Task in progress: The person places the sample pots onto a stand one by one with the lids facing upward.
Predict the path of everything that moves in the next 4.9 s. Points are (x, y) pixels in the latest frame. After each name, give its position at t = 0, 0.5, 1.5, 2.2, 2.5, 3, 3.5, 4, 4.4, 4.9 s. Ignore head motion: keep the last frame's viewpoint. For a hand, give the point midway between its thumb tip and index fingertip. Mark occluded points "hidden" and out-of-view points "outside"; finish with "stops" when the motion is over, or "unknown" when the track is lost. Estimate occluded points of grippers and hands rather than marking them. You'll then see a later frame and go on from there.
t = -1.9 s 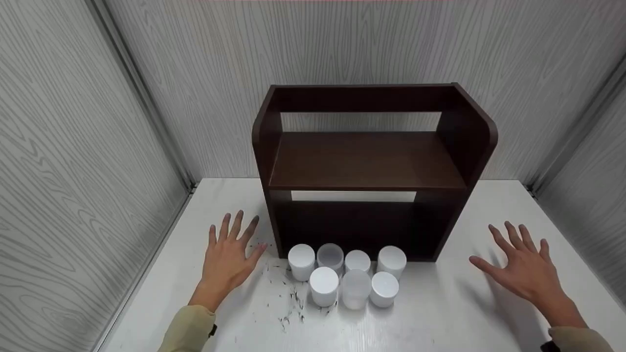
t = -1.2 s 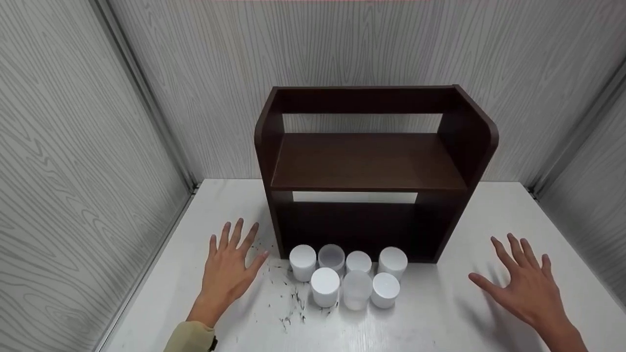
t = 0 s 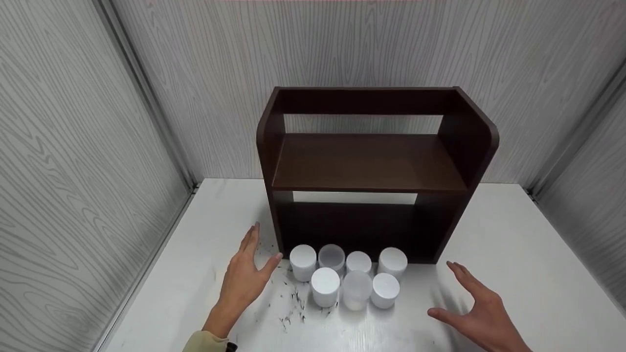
left hand: (265, 233) (270, 226) (277, 212) (278, 210) (278, 210) (279, 210) (280, 212) (279, 209) (278, 204) (279, 204)
right hand: (434, 280) (410, 289) (385, 285) (384, 283) (383, 284) (383, 287) (385, 287) stops

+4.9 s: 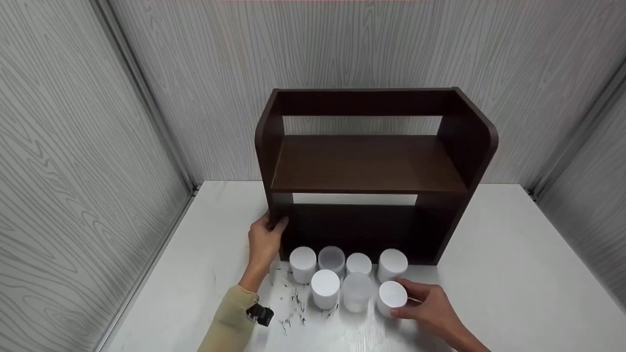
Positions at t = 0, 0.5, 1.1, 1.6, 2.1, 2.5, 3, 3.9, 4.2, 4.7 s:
short white lidded pot: (392, 298) (395, 297) (395, 289) (395, 275) (392, 259) (388, 241) (376, 218) (348, 173) (338, 162) (330, 144)
right hand: (388, 289) (391, 287) (392, 279) (391, 265) (388, 251) (383, 234) (371, 209) (344, 162) (335, 151) (326, 130)

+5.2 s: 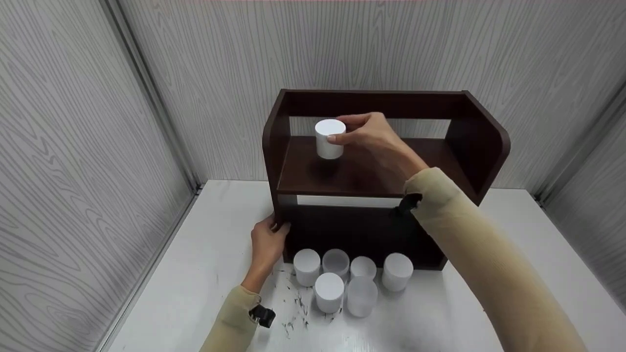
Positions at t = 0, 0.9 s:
short white lidded pot: (330, 139) (317, 138)

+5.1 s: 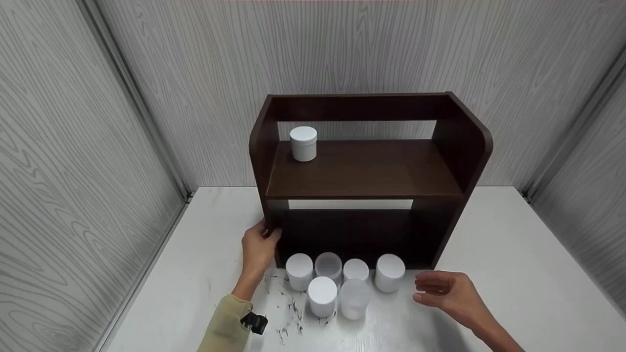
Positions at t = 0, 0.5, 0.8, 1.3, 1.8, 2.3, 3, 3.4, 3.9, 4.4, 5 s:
right hand: (410, 280) (406, 276) (402, 271) (395, 262) (389, 262) (387, 264) (388, 266) stops

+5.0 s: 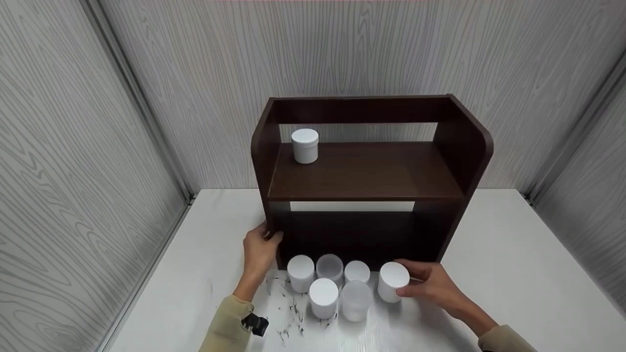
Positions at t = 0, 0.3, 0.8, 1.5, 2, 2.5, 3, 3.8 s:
tall white lidded pot: (393, 282) (396, 282) (396, 281) (395, 279) (392, 275) (386, 268) (380, 254) (366, 223)
right hand: (390, 271) (392, 272) (393, 271) (392, 270) (388, 265) (382, 259) (376, 244) (363, 211)

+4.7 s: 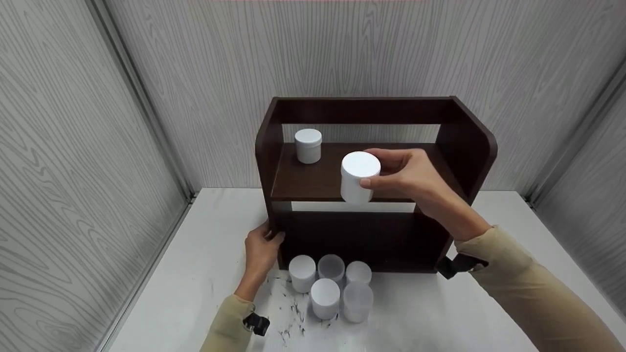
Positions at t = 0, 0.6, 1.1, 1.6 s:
tall white lidded pot: (360, 177) (352, 159) (351, 147) (346, 143)
right hand: (356, 165) (349, 144) (347, 131) (342, 127)

